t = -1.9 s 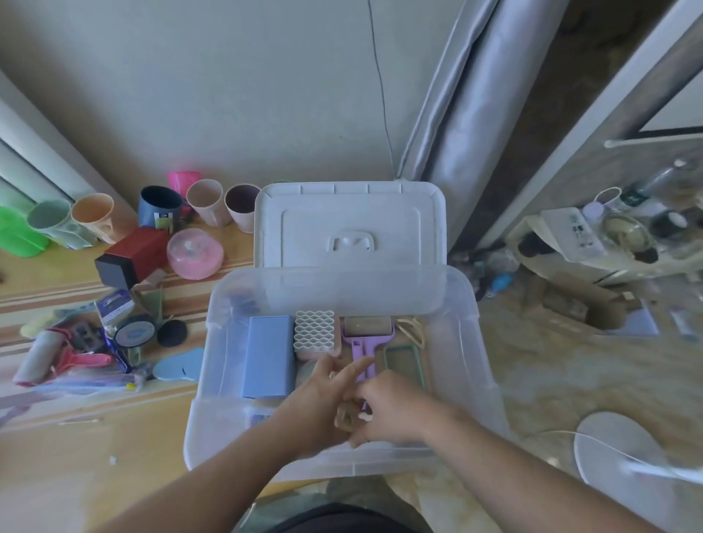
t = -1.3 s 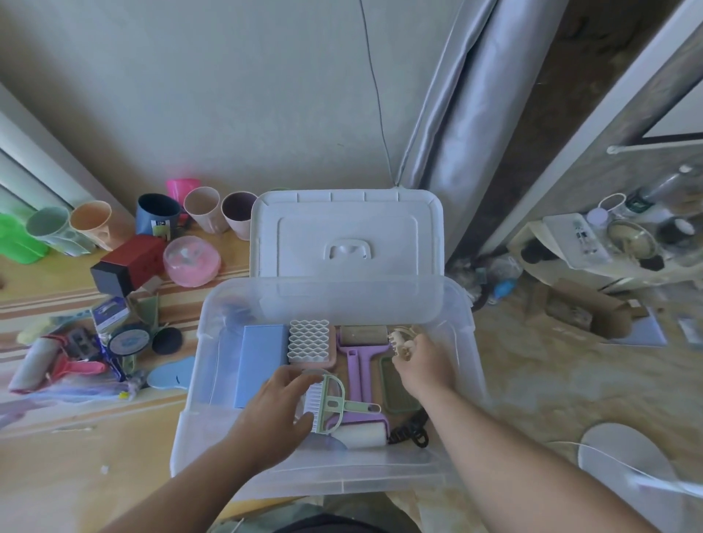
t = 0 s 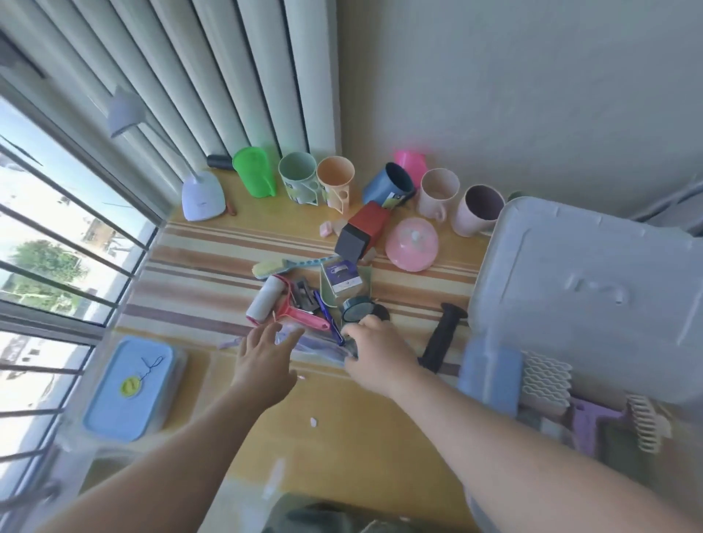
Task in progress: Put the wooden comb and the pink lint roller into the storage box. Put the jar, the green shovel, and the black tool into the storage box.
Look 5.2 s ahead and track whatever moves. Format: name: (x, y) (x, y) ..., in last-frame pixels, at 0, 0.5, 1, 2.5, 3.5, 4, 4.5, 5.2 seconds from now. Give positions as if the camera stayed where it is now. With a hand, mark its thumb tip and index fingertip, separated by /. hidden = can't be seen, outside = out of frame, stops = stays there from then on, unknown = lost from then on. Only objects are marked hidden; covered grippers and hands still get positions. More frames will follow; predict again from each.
clear plastic pouch with blue edge: (313, 346) (319, 358) (341, 361) (688, 531) outside stops
pink lint roller: (279, 304) (279, 304) (276, 303) (622, 448) (648, 433) (619, 413) (602, 414) (612, 414)
left hand: (294, 369)/(300, 326) (310, 357)/(324, 346) (316, 324)/(317, 329) (636, 482)/(603, 475) outside/(679, 486) (623, 495)/(633, 452) (596, 470)/(611, 438) (289, 363)/(298, 345)
right hand: (349, 356)/(345, 337) (327, 367)/(329, 357) (370, 382)/(385, 385) (663, 517)/(673, 512) (684, 440)/(688, 404) (642, 455)/(645, 431) (620, 433)/(633, 405) (341, 322)/(363, 280)

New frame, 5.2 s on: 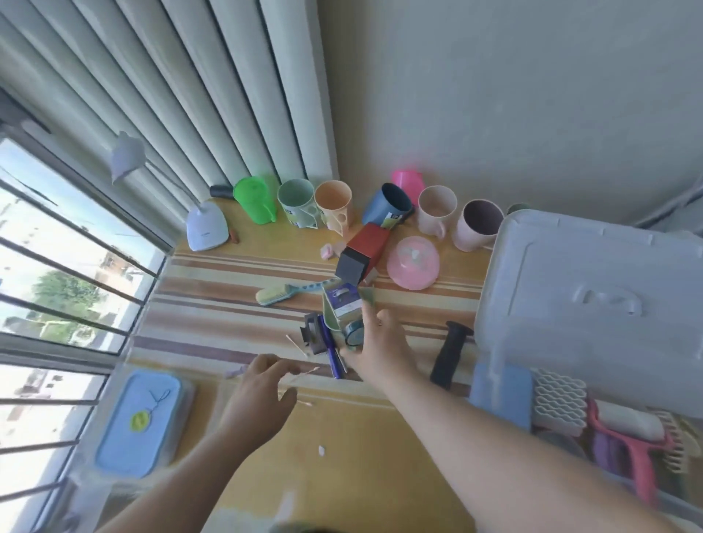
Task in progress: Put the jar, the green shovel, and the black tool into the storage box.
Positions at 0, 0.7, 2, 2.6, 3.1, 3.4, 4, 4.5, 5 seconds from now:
jar with purple label: (346, 308) (341, 331) (549, 448) (521, 396) stops
yellow brush with long blue handle: (285, 291) (295, 288) (562, 391) (535, 408) (563, 510) (546, 517) (512, 514) stops
green shovel: (332, 311) (332, 311) (332, 311) (332, 311) (332, 311) (332, 311) (332, 311) (332, 311) (348, 313)
left hand: (292, 392)/(301, 373) (283, 305)/(291, 280) (567, 433)/(558, 389) (552, 457)/(537, 410) (569, 528)/(578, 502) (561, 528)/(572, 508) (477, 457)/(470, 413) (314, 380)/(307, 342) (308, 334)/(294, 331)
right hand: (343, 347)/(363, 303) (348, 365)/(357, 329) (599, 458)/(558, 409) (532, 421)/(521, 383) outside/(611, 517) outside/(552, 519) (568, 465)/(553, 437) (388, 370)/(383, 341) (344, 345)/(358, 345)

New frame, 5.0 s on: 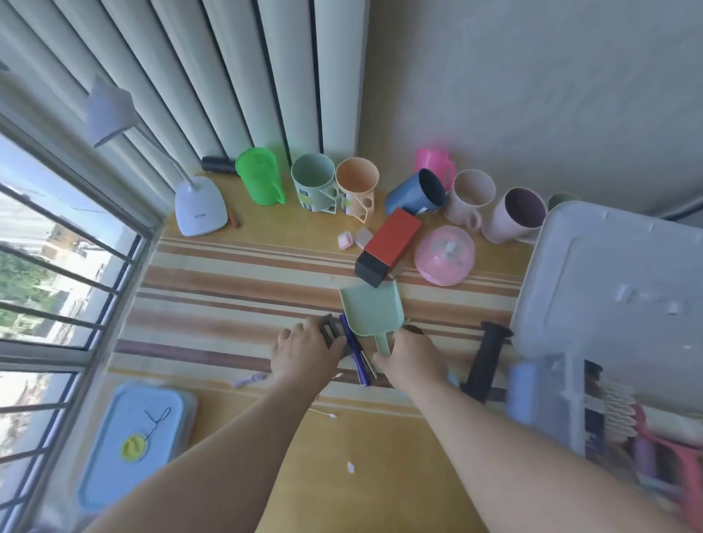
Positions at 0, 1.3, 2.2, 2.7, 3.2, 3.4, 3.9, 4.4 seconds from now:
green shovel: (372, 310) (609, 503) (651, 531) stops
black tool: (328, 330) outside (694, 520) (614, 406) (621, 406) stops
flat light blue oval piece: (422, 387) (422, 387) (422, 387) (422, 387) (422, 387) (422, 387) (409, 383) (414, 363)
bunch of blue pens: (356, 351) (356, 351) (356, 351) (356, 351) (356, 351) (356, 351) (364, 376) (359, 391)
left hand: (338, 337)/(317, 332) outside outside outside/(667, 492) (439, 405)/(444, 369) (358, 403)/(367, 359) (344, 374)/(361, 360) (331, 387)/(344, 369)
right hand: (379, 350)/(393, 349) outside/(699, 528) outside/(695, 513) (641, 418)/(634, 404) (534, 388)/(526, 365) (434, 383)/(430, 362) (428, 396)/(415, 365) (413, 383)/(418, 345)

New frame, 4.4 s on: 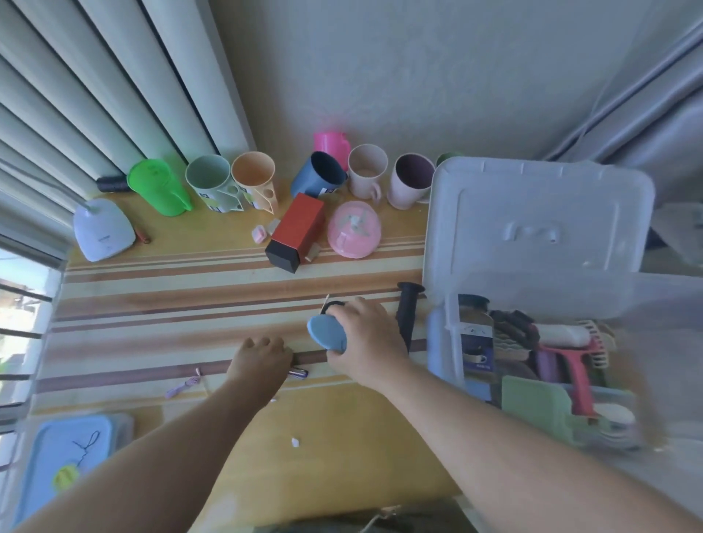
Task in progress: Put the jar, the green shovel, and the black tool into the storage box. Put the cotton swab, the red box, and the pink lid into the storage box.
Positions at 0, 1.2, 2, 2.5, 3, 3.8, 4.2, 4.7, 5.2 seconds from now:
flat light blue oval piece: (327, 333) (515, 432) stops
bunch of blue pens: (297, 373) (561, 400) (533, 373) hidden hidden hidden hidden hidden hidden
bunch of cotton swabs: (271, 382) (271, 382) (271, 382) (271, 382) (271, 382) (271, 382) (263, 361) (274, 374) (288, 398)
round black lid: (333, 307) (333, 307) (333, 307) (333, 307) (333, 307) (299, 324) (299, 342) (308, 348) (311, 346)
small lilac clip: (182, 386) (182, 386) (182, 386) (182, 386) (182, 386) hidden hidden hidden (228, 364)
left hand: (267, 375)/(278, 355) (550, 408)/(552, 397) (533, 447)/(539, 411) (560, 424)/(559, 375) (308, 383)/(300, 350) (240, 393)/(253, 362) (256, 395)/(259, 368) (261, 368)/(260, 357) (271, 408)/(260, 404)
right hand: (330, 351)/(330, 316) (614, 429)/(584, 390) (559, 371)/(553, 370) (559, 373)/(565, 323) (378, 338)/(365, 308) (314, 342)/(286, 327) (286, 390)/(267, 350) (298, 377)/(297, 369) (301, 368)/(312, 369)

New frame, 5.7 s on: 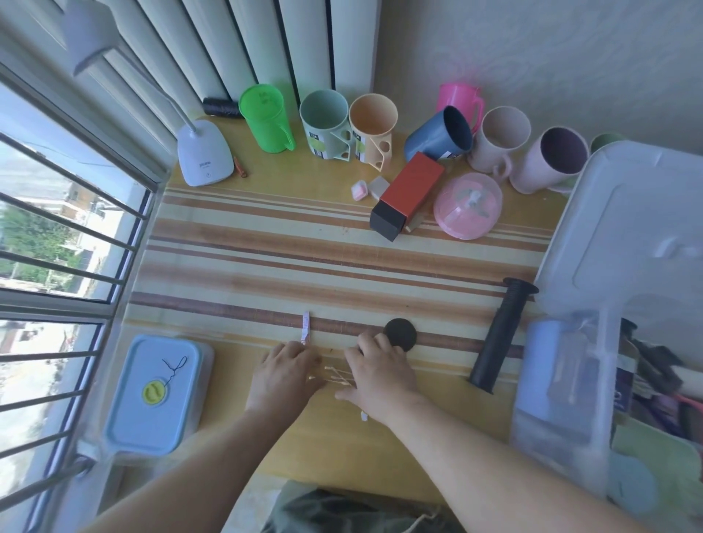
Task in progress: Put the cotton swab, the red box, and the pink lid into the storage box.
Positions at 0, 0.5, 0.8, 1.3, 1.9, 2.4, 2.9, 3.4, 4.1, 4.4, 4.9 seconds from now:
bunch of cotton swabs: (337, 376) (343, 373) (345, 377) (365, 374) (594, 367) (631, 441) (636, 448) (640, 455) stops
round black lid: (400, 334) (400, 334) (400, 334) (400, 334) (431, 342) outside outside outside hidden hidden hidden
left hand: (323, 388)/(315, 368) (329, 382)/(336, 370) (321, 369)/(330, 359) (329, 341)/(341, 328) (438, 362)/(441, 321) outside outside outside (696, 402)/outside (439, 336)/(434, 281) (333, 302)/(327, 255)
right hand: (335, 384)/(351, 358) (369, 385)/(366, 380) (372, 393)/(367, 373) (395, 378)/(386, 372) (629, 391)/(642, 401) (666, 460)/(676, 456) outside outside outside (532, 298)/(541, 240) (419, 223)/(374, 188)

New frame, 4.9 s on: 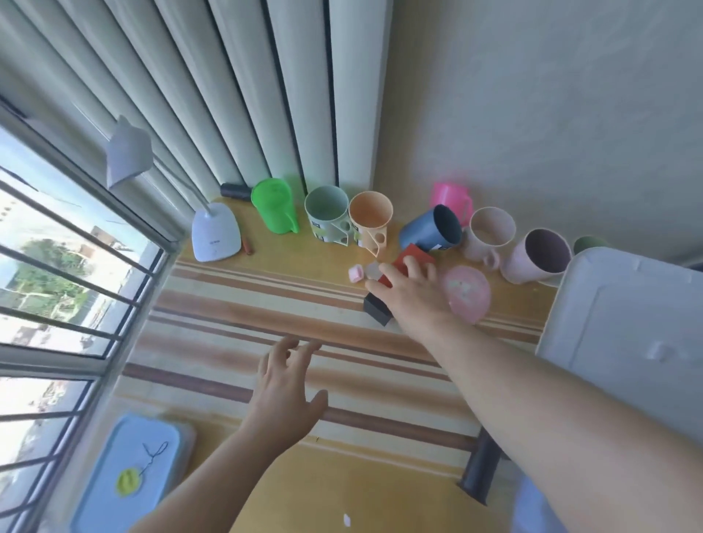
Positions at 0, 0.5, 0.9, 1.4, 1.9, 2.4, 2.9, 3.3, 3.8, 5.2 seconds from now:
red box with black cap: (393, 285) (430, 342) (439, 361) (472, 411) outside outside outside stops
flat beige rectangular block: (373, 270) (393, 293) (395, 331) (383, 357) (646, 453) outside outside outside outside outside
small pink cube: (356, 273) hidden hidden hidden hidden hidden hidden outside outside outside
left hand: (320, 391)/(318, 342) (362, 295)/(385, 263) (368, 328)/(383, 309) (366, 386)/(367, 352) outside/(685, 485) outside outside outside outside outside
right hand: (409, 311)/(368, 277) (419, 364)/(439, 322) (427, 384)/(448, 349) (451, 440)/(484, 383) outside outside outside outside outside outside

